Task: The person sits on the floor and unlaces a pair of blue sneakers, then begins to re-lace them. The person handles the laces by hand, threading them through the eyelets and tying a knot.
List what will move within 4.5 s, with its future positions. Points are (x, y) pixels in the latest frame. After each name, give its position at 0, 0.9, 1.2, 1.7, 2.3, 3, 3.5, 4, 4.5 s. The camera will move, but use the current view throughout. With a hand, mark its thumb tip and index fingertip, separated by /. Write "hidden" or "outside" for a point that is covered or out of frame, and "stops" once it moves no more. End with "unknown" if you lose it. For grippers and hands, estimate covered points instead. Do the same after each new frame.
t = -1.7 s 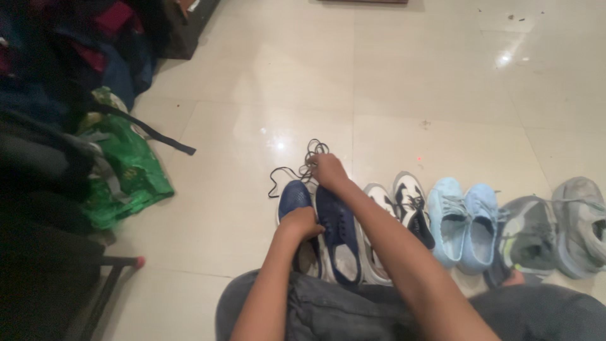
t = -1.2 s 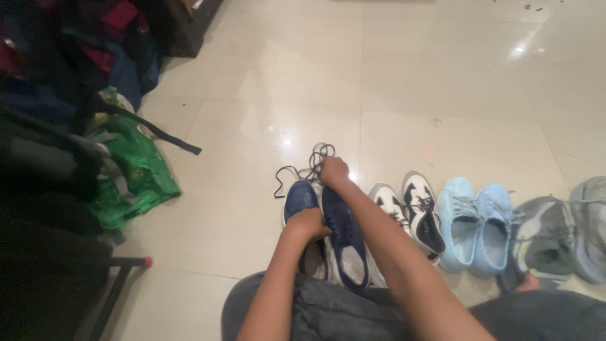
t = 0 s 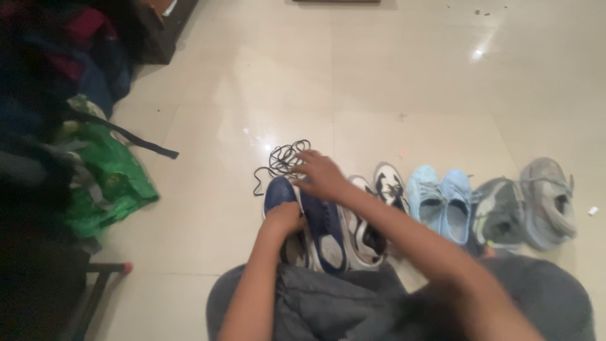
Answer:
left hand: (303, 224)/(296, 220) (363, 204)/(355, 204) (367, 211)/(368, 207) (366, 210)/(363, 208) (364, 213)/(361, 210) (364, 211)/(364, 214) (367, 216)/(362, 212) (367, 213)/(365, 214) (352, 203)/(351, 210)
right hand: (294, 184)/(293, 174) (381, 214)/(377, 209) (378, 212)/(379, 208) (378, 207)/(377, 202) (399, 188)/(390, 173) (373, 215)/(377, 209) (374, 217)/(373, 211) (372, 215)/(376, 209) (378, 210)/(382, 211)

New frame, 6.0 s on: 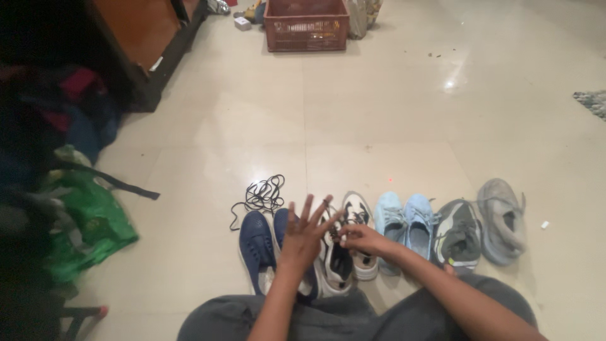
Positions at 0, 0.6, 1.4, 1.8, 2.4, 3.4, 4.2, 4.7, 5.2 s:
dark speckled shoelace: (334, 227) (322, 226) (324, 236) (317, 241) (322, 250) (328, 234) stops
left hand: (307, 231)/(341, 209) (311, 213)/(301, 190) (340, 245)/(332, 228) (341, 250)/(332, 231) (329, 244)/(330, 238) (319, 242)/(319, 242) (329, 247)/(324, 243) stops
right hand: (342, 243)/(338, 238) (341, 239)/(344, 243) (348, 226)/(340, 226) (340, 227)/(328, 206) (339, 250)/(336, 238) (341, 240)/(334, 236) (334, 244)/(330, 243) (333, 244)/(331, 238) (336, 240)/(336, 232)

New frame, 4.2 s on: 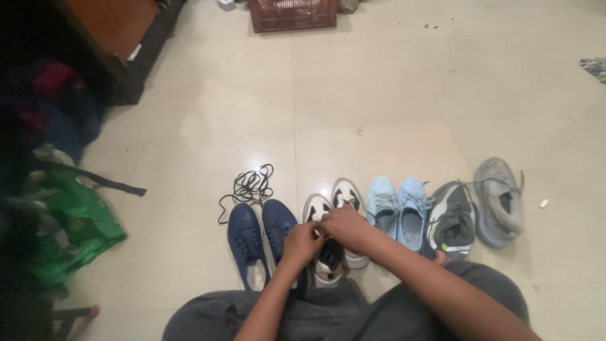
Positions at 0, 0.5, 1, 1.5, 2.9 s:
left hand: (325, 236)/(320, 232) (326, 235)/(318, 231) (323, 234)/(319, 232) (331, 251)/(316, 241) (323, 245)/(317, 246)
right hand: (329, 232)/(325, 231) (329, 233)/(326, 226) (332, 228)/(332, 220) (331, 231)/(329, 230) (331, 223)/(332, 221)

